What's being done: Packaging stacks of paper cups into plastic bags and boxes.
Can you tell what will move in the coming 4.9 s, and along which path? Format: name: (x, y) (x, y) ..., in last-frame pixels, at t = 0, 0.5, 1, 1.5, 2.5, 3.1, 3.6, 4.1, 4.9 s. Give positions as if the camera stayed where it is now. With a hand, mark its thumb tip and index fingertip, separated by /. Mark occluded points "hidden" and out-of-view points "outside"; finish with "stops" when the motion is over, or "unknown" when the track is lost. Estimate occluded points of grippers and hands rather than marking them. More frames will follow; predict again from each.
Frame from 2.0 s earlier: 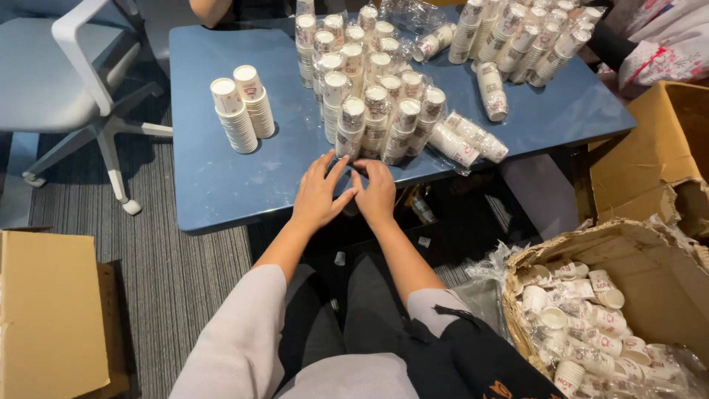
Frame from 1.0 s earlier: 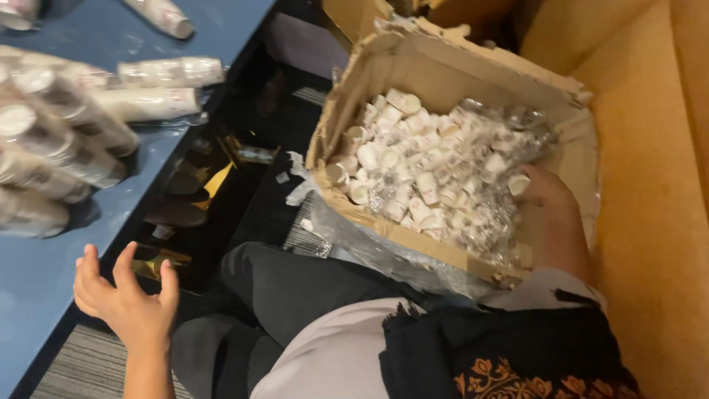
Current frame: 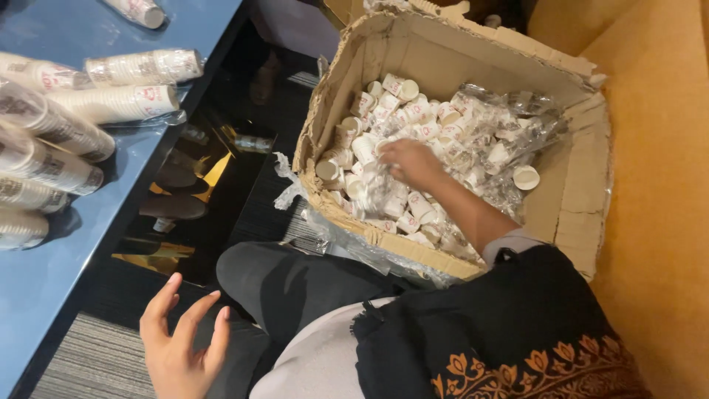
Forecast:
clear plastic sleeve bag: (382, 177) (300, 137) (146, 296) (132, 320) (17, 335) outside (62, 394) outside outside
left hand: (223, 313)/(212, 296) (257, 307)/(235, 281) (166, 312)/(150, 309) (28, 348)/(19, 344) (76, 366)/(11, 358) (18, 370)/outside (43, 362)/(45, 337) outside outside
right hand: (393, 170)/(382, 162) (329, 189)/(333, 184) (189, 308)/(166, 284) (191, 302)/(183, 298) (95, 281)/(94, 269) (83, 327)/(72, 323) (43, 339)/(28, 337) outside outside

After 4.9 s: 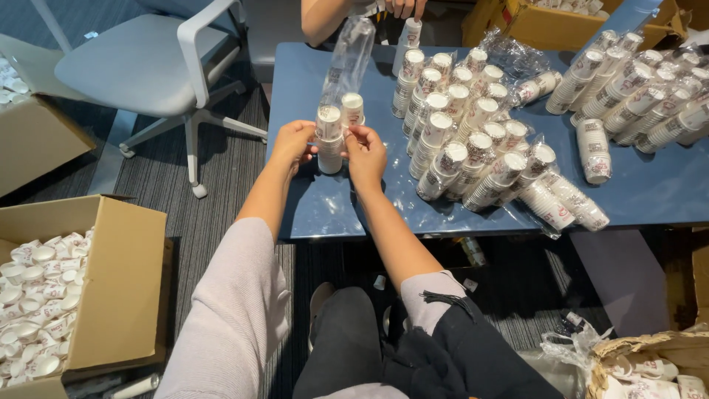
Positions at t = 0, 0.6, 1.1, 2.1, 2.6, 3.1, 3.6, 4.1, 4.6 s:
stack of white paper cups: (329, 140) (329, 140) (330, 156) (334, 160) (313, 172) (277, 238) (303, 257) (306, 268) (314, 265)
clear plastic sleeve bag: (343, 83) (334, 141) (336, 144) (338, 155) (316, 166) (280, 217) (297, 229) (298, 239) (304, 233)
left hand: (314, 127)/(318, 127) (314, 170)/(312, 160) (351, 165)/(301, 122) (341, 208)/(323, 170) (342, 183)/(320, 169) (270, 206)/(284, 198) (309, 222)/(317, 217) (330, 238)/(332, 229) (361, 257)/(339, 232)
right hand: (347, 132)/(348, 127) (348, 174)/(347, 166) (331, 176)/(347, 130) (315, 176)/(336, 154) (320, 187)/(330, 167) (321, 246)/(312, 207) (345, 244)/(341, 229) (345, 253)/(350, 240) (350, 265)/(352, 257)

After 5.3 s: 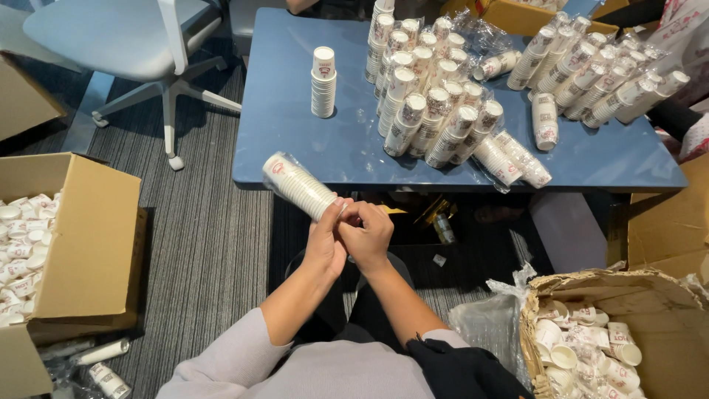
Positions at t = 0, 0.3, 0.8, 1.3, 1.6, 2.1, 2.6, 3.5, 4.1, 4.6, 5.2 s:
stack of white paper cups: (301, 188) (300, 196) (343, 202) (384, 201) (382, 157) (380, 115) (390, 111) (387, 121) stops
clear plastic sleeve bag: (301, 188) (300, 196) (340, 200) (384, 199) (382, 157) (380, 115) (390, 111) (387, 121) stops
left hand: (338, 204)/(337, 197) (336, 207)/(339, 203) (377, 227)/(368, 217) (378, 232)/(373, 200) (372, 189)/(362, 156) (372, 150)/(364, 119) (380, 149)/(372, 114) (366, 235)/(367, 204) (354, 297)/(357, 285) (352, 293)/(356, 282) (348, 296)/(351, 286)
right hand: (339, 215)/(347, 213) (335, 226)/(335, 217) (375, 222)/(382, 221) (370, 233)/(388, 200) (374, 181)/(395, 158) (383, 173)/(393, 158) (386, 176)/(387, 171) (421, 190)/(443, 170) (439, 310)/(434, 312) outside outside/(543, 398)

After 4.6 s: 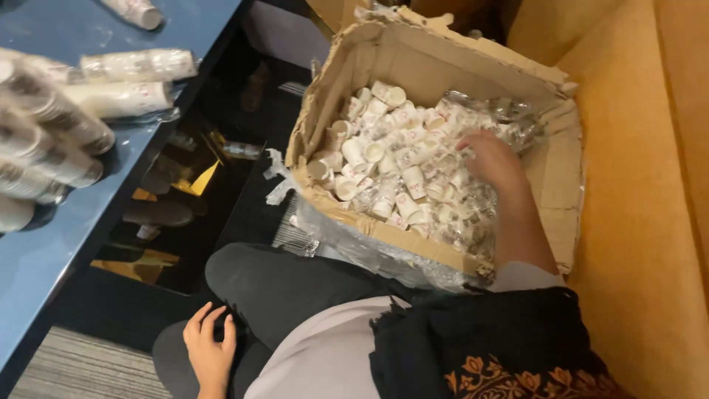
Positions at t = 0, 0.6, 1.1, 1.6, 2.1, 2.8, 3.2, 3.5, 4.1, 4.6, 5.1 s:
clear plastic sleeve bag: hidden hidden (414, 159) (373, 116) (289, 263) (169, 315) (101, 389) outside outside outside outside
left hand: (230, 319)/(222, 309) (233, 322)/(226, 314) (232, 324)/(226, 316) (234, 320)/(227, 312) (266, 310)/(244, 274) (111, 383)/(104, 380) outside outside/(82, 366) outside/(24, 386) outside outside
right hand: (466, 163)/(458, 151) (414, 203)/(403, 184) (413, 168)/(411, 146) (418, 127)/(418, 111) (313, 215)/(308, 213) (228, 252)/(228, 248) (145, 291)/(137, 300) (88, 386)/(90, 380) (35, 382)/(27, 384) outside outside

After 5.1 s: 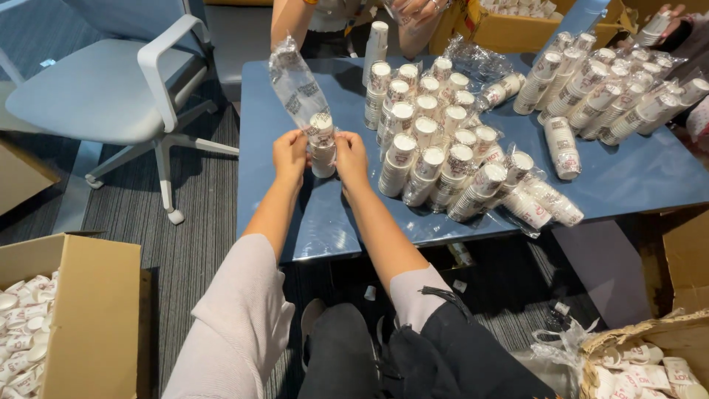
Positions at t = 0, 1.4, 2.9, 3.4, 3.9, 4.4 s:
stack of white paper cups: (321, 145) (319, 181) (317, 192) (272, 266) (291, 287) (304, 294)
clear plastic sleeve bag: (301, 94) (321, 169) (317, 183) (269, 257) (289, 273) (302, 282)
left hand: (304, 134)/(312, 135) (305, 202)/(300, 177) (331, 214)/(308, 186) (307, 256)/(297, 240) (303, 275)/(314, 262) (313, 279)/(323, 272)
right hand: (338, 135)/(333, 136) (336, 199)/(332, 185) (323, 213)/(327, 189) (312, 273)/(310, 242) (323, 306)/(320, 291) (338, 299)/(333, 291)

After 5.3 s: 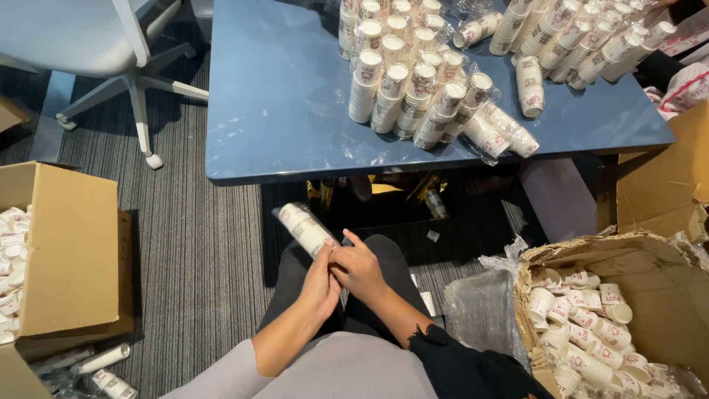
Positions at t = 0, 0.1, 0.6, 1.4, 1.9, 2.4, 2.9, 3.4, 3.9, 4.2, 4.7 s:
stack of white paper cups: (308, 232) (304, 243) (335, 225) (347, 232) (336, 230) (346, 242) (363, 149) (325, 116) (342, 67) (349, 50) (349, 50)
clear plastic sleeve bag: (306, 229) (301, 242) (334, 223) (347, 230) (336, 227) (347, 239) (363, 147) (325, 114) (343, 65) (349, 48) (349, 48)
left hand: (326, 244)/(337, 243) (327, 245)/(343, 246) (349, 256)/(353, 252) (351, 284)/(342, 250) (330, 271)/(323, 247) (332, 270)/(323, 257) (339, 267)/(322, 236) (335, 139)/(310, 117) (344, 106)/(332, 94) (352, 107)/(344, 91) (358, 116)/(348, 90)
right hand: (325, 264)/(327, 260) (328, 257)/(332, 258) (343, 249)/(340, 223) (342, 261)/(353, 242) (335, 268)/(335, 241) (327, 279)/(331, 244) (342, 175)/(372, 147) (324, 180)/(342, 148) (332, 193)/(335, 155) (332, 190)/(335, 152) (336, 183)/(336, 147)

